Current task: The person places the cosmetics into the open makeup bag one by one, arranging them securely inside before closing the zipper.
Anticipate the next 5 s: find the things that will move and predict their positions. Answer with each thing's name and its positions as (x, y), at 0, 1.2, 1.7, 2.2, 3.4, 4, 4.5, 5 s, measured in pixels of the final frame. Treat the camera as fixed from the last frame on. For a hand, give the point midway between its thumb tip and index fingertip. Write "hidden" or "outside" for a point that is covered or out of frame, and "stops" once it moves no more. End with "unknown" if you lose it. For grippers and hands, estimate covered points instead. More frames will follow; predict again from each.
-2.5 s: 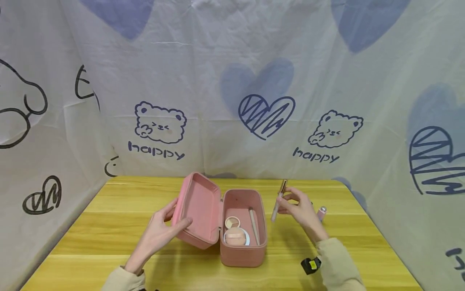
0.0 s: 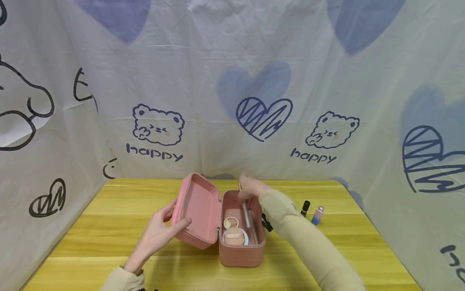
pale pink makeup pen with rose-gold cap: (245, 209) (246, 223) stops
right hand: (241, 186) (240, 205) unknown

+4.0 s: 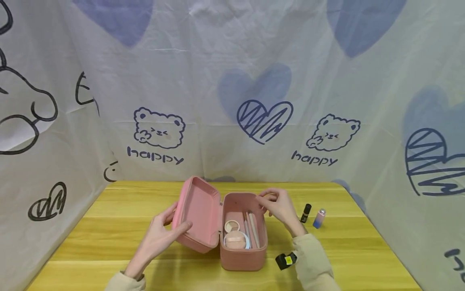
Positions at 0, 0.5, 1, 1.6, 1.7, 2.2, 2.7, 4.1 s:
right hand: (255, 195) (277, 202) (293, 215) (296, 221) (297, 220) (298, 221) (297, 220) (291, 218)

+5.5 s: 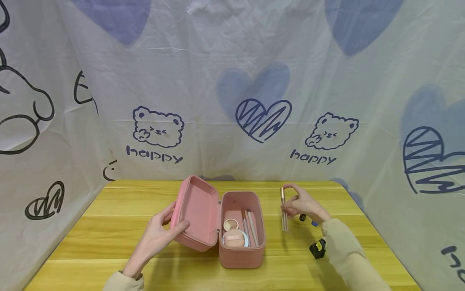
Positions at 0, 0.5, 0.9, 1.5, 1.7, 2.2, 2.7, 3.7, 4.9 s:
metallic gold makeup pen: (283, 209) (273, 205) (266, 204) (254, 204) (251, 205) (241, 210) (246, 219) (249, 226) (250, 229)
right hand: (277, 195) (268, 189) (260, 189) (248, 188) (245, 189) (236, 190) (238, 192) (246, 205) (246, 204)

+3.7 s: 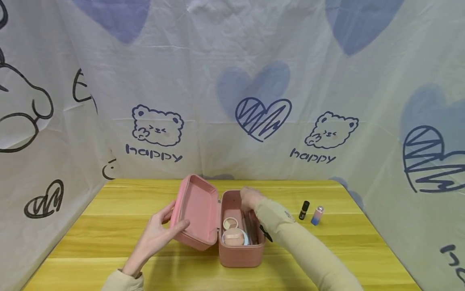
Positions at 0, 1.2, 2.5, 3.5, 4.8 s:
right hand: (245, 204) (246, 203) (259, 190) (288, 195) (297, 204)

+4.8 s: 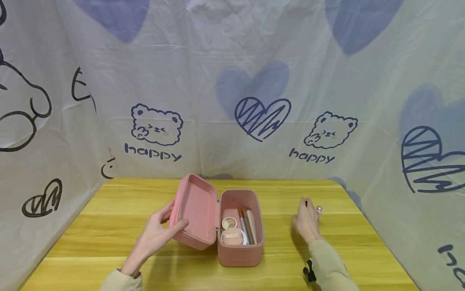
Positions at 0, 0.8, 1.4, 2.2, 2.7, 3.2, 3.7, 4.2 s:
small black cosmetic tube: (304, 208) (302, 208) (300, 207) (294, 195) (289, 188) (281, 183) (267, 181) (251, 183)
right hand: (296, 204) (296, 204) (297, 198) (293, 187) (289, 182) (280, 177) (267, 175) (250, 177)

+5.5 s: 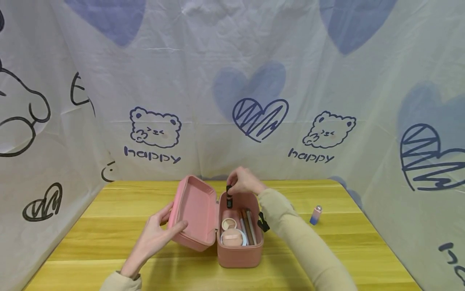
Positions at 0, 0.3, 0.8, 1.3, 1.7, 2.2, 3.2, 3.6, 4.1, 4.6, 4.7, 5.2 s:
small black cosmetic tube: (229, 196) (229, 201) (228, 205) stops
right hand: (227, 188) (227, 191) (227, 195) (226, 196) (225, 197) (226, 196) (228, 199) (231, 201) (235, 205) (234, 201) (236, 199) (247, 195)

